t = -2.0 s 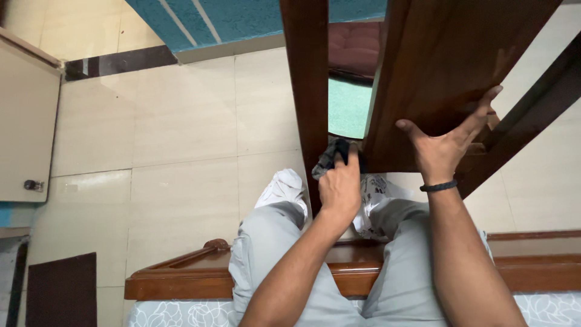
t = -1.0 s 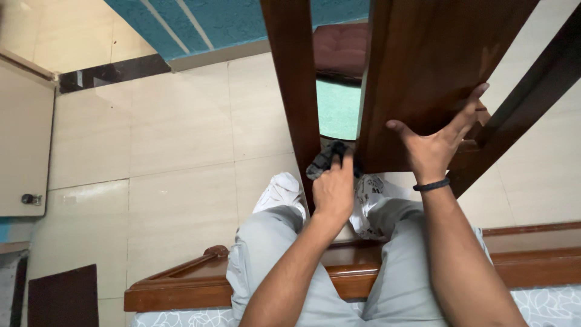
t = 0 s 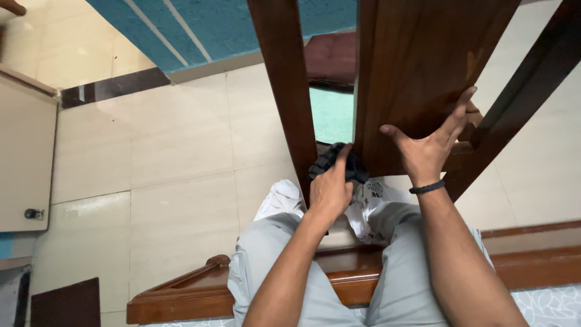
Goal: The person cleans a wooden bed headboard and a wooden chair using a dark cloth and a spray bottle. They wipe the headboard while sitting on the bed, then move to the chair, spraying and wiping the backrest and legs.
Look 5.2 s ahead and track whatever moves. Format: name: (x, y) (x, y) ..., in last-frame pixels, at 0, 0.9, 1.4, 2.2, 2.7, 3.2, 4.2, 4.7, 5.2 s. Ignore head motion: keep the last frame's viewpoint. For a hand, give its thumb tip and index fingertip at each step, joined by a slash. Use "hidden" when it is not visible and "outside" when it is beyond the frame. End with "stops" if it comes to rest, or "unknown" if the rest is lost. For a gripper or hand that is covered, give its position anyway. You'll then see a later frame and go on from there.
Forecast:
dark checked cloth: (337, 163) (331, 163) (331, 165) (328, 166) (325, 163) (316, 158) (289, 141) (295, 146) (319, 153)
wooden chair with cushioned seat: (412, 86) (414, 84) (414, 83) (413, 78) (410, 77) (398, 81) (366, 79) (363, 77) (366, 69)
left hand: (347, 183)/(345, 142) (338, 182)/(340, 147) (333, 177)/(340, 150) (330, 178)/(338, 151) (331, 175)/(334, 149) (325, 171)/(328, 143) (297, 153)/(300, 128) (300, 157)/(298, 127) (325, 161)/(314, 130)
right hand: (379, 133)/(469, 101) (384, 127)/(475, 91) (387, 127)/(470, 87) (395, 123)/(455, 88) (399, 121)/(442, 95) (400, 123)/(435, 102) (369, 136)/(401, 113) (360, 136)/(392, 110) (367, 111)/(400, 88)

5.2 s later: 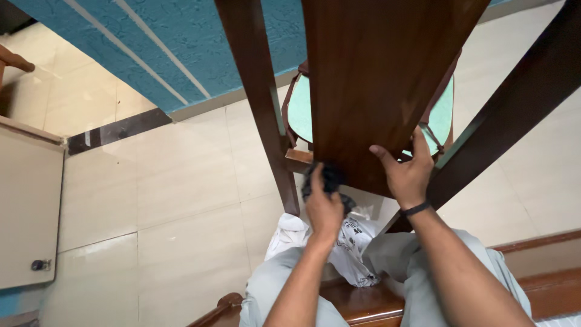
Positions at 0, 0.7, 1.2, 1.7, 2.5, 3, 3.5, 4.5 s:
dark checked cloth: (325, 186) (342, 182) (337, 180) (332, 175) (321, 171) (324, 172) (332, 176) (348, 195)
wooden chair with cushioned seat: (365, 104) (363, 105) (364, 107) (361, 105) (347, 108) (351, 101) (363, 81) (342, 109)
left hand: (332, 194)/(318, 164) (352, 189)/(350, 162) (344, 185)/(345, 160) (339, 177)/(339, 154) (327, 174)/(322, 150) (327, 174)/(321, 149) (334, 179)/(329, 152) (349, 198)/(346, 170)
right hand: (371, 144)/(401, 119) (399, 141)/(420, 123) (480, 145)/(479, 141) (465, 147)/(471, 142) (444, 150)/(463, 135) (452, 129)/(465, 116) (459, 108)/(472, 103) (429, 163)/(433, 155)

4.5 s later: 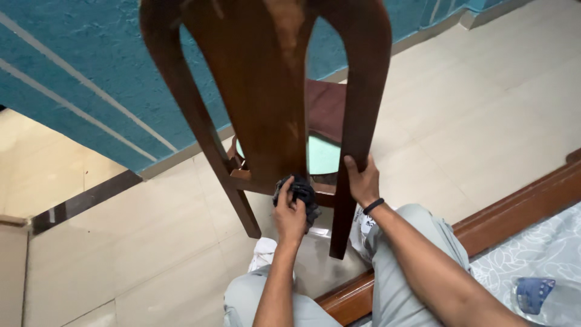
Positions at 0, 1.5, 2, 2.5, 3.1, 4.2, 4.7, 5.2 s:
dark checked cloth: (297, 197) (351, 149) (390, 68) (380, 33) (394, 46) (396, 65) outside (383, 109)
wooden chair with cushioned seat: (277, 132) (283, 127) (288, 114) (284, 113) (288, 112) (290, 109) (288, 108) (292, 114)
left hand: (298, 199)/(291, 177) (357, 169)/(372, 150) (424, 94)/(410, 55) (398, 47)/(394, 14) (421, 62)/(404, 27) (411, 71)/(423, 42) outside (406, 106)/(413, 89)
right hand: (346, 157)/(352, 152) (355, 178)/(349, 163) (384, 151)/(350, 150) (378, 156)/(346, 156) (384, 153)/(354, 146) (388, 146)/(361, 139) (387, 149)/(358, 143) (383, 147)/(357, 141)

